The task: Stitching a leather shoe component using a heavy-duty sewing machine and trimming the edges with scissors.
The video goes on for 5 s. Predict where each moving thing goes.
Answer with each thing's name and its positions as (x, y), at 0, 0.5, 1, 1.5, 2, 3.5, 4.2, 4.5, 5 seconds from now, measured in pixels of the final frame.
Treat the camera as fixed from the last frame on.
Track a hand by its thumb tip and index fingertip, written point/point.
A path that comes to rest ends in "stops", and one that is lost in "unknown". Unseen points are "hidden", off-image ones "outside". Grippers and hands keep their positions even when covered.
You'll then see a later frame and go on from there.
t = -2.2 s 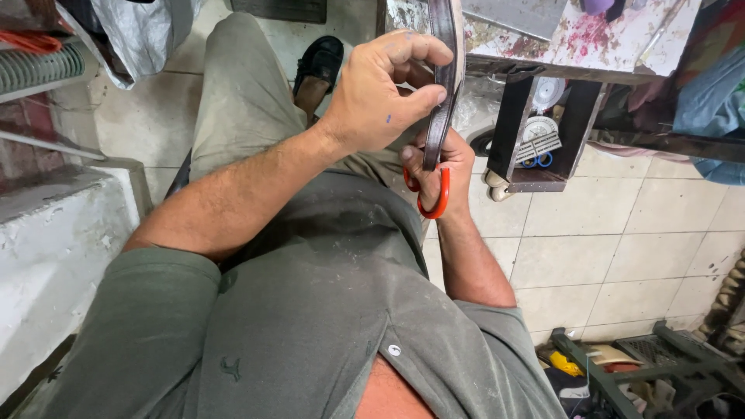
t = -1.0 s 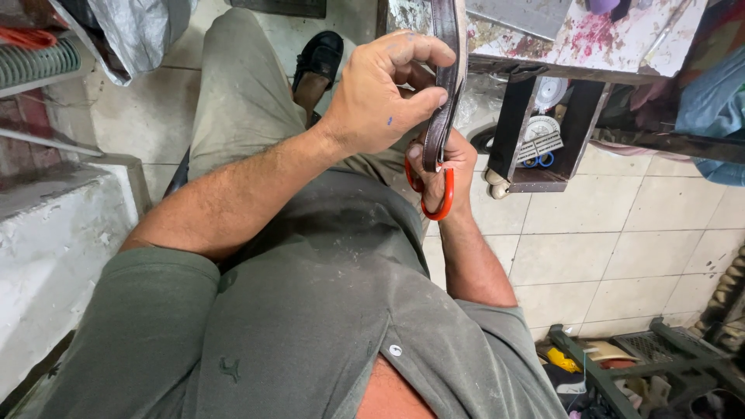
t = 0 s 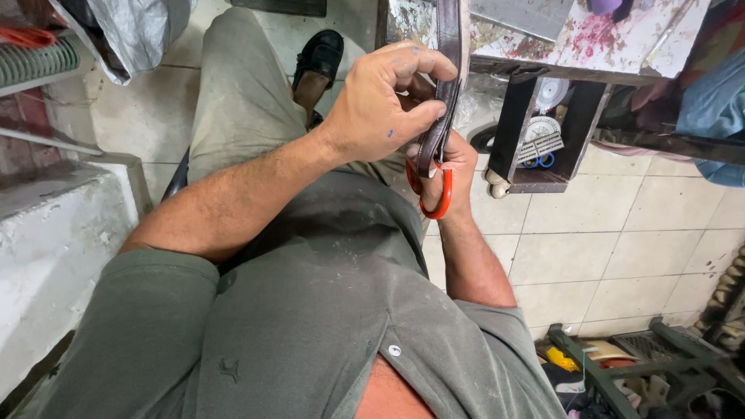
dark brown leather strip: (447, 88) (445, 94) (442, 91) (444, 104) (441, 115) (438, 137) (440, 138) (438, 143) (437, 145)
left hand: (435, 102)/(450, 81) (439, 96)/(450, 77) (436, 90)/(448, 71) (441, 96)/(452, 79) (442, 91)/(455, 72) (446, 94)/(461, 80) (447, 100)/(462, 81) (445, 104)/(461, 88) (446, 113)/(463, 95)
right hand: (415, 147)/(416, 157) (419, 149)/(414, 160) (409, 150)/(417, 163) (413, 144)/(416, 159) (419, 146)/(416, 153) (418, 142)/(418, 145) (420, 140)/(420, 150) (424, 140)/(421, 148) (425, 135)/(422, 143)

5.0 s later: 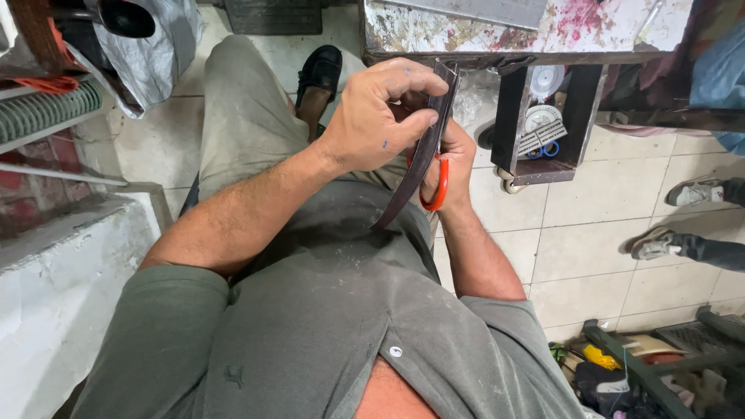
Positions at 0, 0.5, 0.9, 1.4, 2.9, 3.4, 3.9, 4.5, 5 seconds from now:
orange-handled scissors: (439, 155) (451, 148) (446, 142) (514, 119) (499, 140) (468, 169) (486, 188) (555, 173) (615, 89)
dark brown leather strip: (426, 145) (417, 90) (421, 100) (430, 99) (453, 45) outside outside outside hidden
dark leather strip with beige lining edges: hidden hidden hidden hidden outside outside outside outside (474, 107)
left hand: (430, 113)/(444, 93) (396, 93)/(422, 83) (400, 103)/(425, 94) (406, 108)/(417, 87) outside unknown
right hand: (414, 136)/(413, 144) (415, 148)/(434, 133) (416, 131)/(436, 125) (474, 105)/(491, 98) (471, 129)/(490, 124) (443, 157)/(458, 149) (463, 179)/(476, 178) (529, 152)/(545, 151) (550, 68)/(595, 51)

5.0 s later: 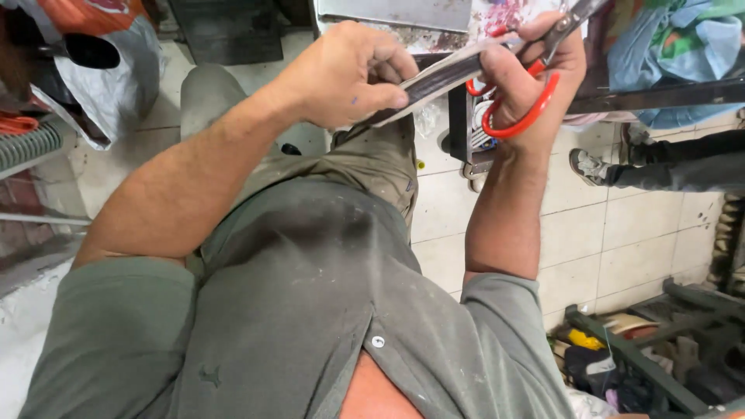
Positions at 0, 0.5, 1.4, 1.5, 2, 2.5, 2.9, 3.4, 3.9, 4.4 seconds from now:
orange-handled scissors: (538, 66) (494, 137) (409, 140) (410, 137) (412, 136) (408, 136) (404, 142) (409, 145) (405, 146) (403, 152)
dark leather strip with beige lining edges: (426, 85) (431, 80) (393, 33) (397, 31) (405, 33) (403, 35) (395, 37) (403, 46) (399, 48) (400, 52)
left hand: (399, 96)/(411, 87) (392, 89)/(384, 91) (397, 59)/(403, 11) (399, 60)/(405, 10) (403, 63)/(406, 17) (403, 67)/(404, 21) (400, 63)/(402, 31) (404, 75)/(408, 44) (403, 76)/(406, 47) (397, 74)/(405, 50)
right hand: (485, 55)/(517, 38) (448, 121)/(482, 116) (403, 144)/(392, 133) (402, 142)/(390, 132) (402, 132)/(391, 133) (397, 133)/(392, 139) (388, 139)/(391, 146) (394, 137)/(393, 145) (393, 135)/(386, 144) (389, 138)/(387, 144)

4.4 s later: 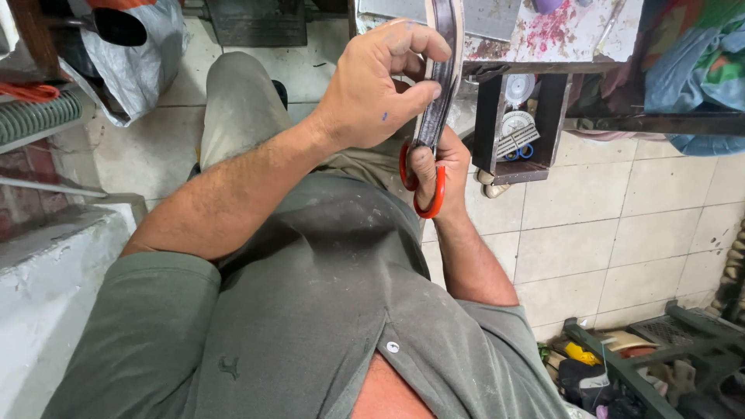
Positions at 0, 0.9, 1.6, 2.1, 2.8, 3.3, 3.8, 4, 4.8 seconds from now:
orange-handled scissors: (428, 165) (433, 166) (430, 167) (426, 167) (435, 146) (440, 157) stops
dark leather strip with beige lining edges: (443, 70) (441, 83) (442, 90) (432, 87) (450, 77) (457, 52) (459, 65) (459, 65) (454, 75)
left hand: (431, 85)/(443, 62) (423, 104)/(444, 75) (434, 102)/(446, 79) (430, 85)/(436, 53) (449, 67)/(461, 47) (451, 58)/(463, 33) (450, 58)/(467, 35) (451, 62)/(467, 37) (448, 71)/(462, 50)
right hand: (417, 151)/(412, 155) (404, 156)/(415, 155) (401, 152)/(412, 160) (399, 150)/(405, 154) (401, 122)/(409, 125) (409, 132)/(415, 132) (412, 129)/(416, 136) (418, 129)/(418, 139) (419, 132)/(417, 141)

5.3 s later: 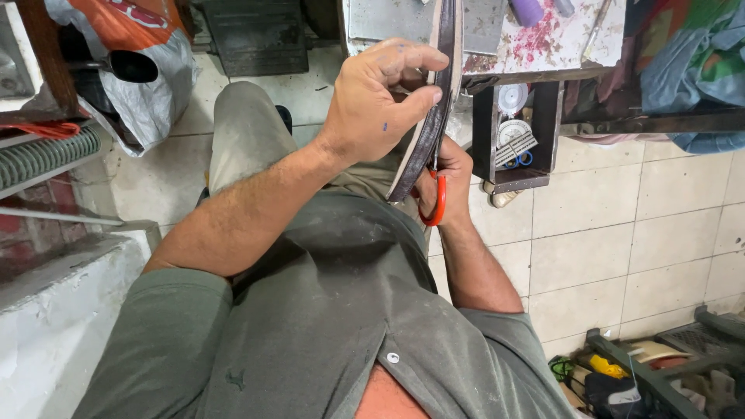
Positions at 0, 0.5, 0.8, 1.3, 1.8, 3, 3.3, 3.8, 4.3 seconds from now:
orange-handled scissors: (435, 171) (437, 170) (434, 172) (436, 171) (434, 172) (415, 196) (420, 179) (422, 177) (435, 172)
dark leather strip with beige lining edges: (440, 100) (441, 107) (439, 104) (436, 119) (436, 119) (414, 105) (424, 117) (428, 117) (408, 103)
left hand: (432, 90)/(444, 69) (429, 100)/(447, 82) (431, 89)/(444, 68) (430, 103)/(445, 84) (431, 91)/(444, 72) (407, 79)/(417, 56) (413, 105)/(426, 83) (418, 113)/(430, 92) (399, 90)/(410, 67)
right hand: (407, 151)/(411, 162) (412, 149)/(410, 158) (405, 153)/(411, 161) (409, 152)/(409, 159) (409, 158)/(410, 163) (387, 192)/(395, 193) (388, 167)/(394, 166) (396, 165)/(398, 157) (409, 157)/(417, 151)

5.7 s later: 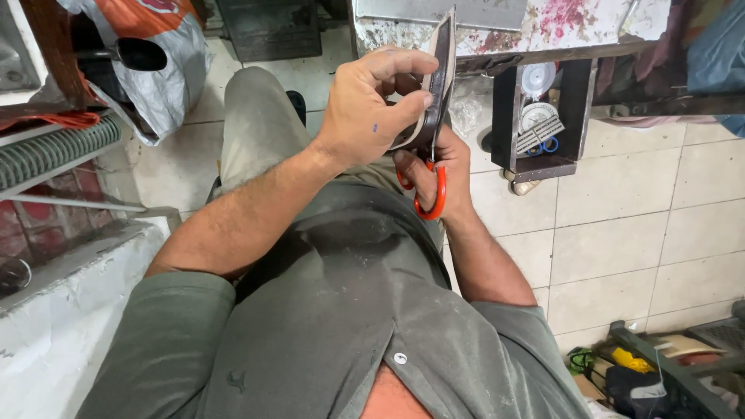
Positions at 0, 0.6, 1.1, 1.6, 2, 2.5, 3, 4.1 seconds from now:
orange-handled scissors: (430, 163) (431, 159) (427, 161) (431, 159) (431, 161) (432, 160) (483, 146) (421, 172)
dark leather strip with beige lining edges: (434, 105) (433, 103) (427, 109) (428, 112) (428, 113) (427, 115) (419, 80) (413, 102)
left hand: (423, 96)/(434, 71) (422, 96)/(435, 73) (421, 92)/(432, 74) (424, 100)/(436, 83) (424, 103)/(435, 87) (423, 101)/(433, 86) (402, 91)/(421, 80) (407, 78)/(423, 63)
right hand: (400, 153)/(402, 146) (402, 148)/(404, 139) (398, 152)/(403, 147) (402, 149)/(409, 146) (400, 148)/(408, 148) (411, 152)/(408, 156) (446, 132)/(468, 123) (390, 166)/(399, 162)

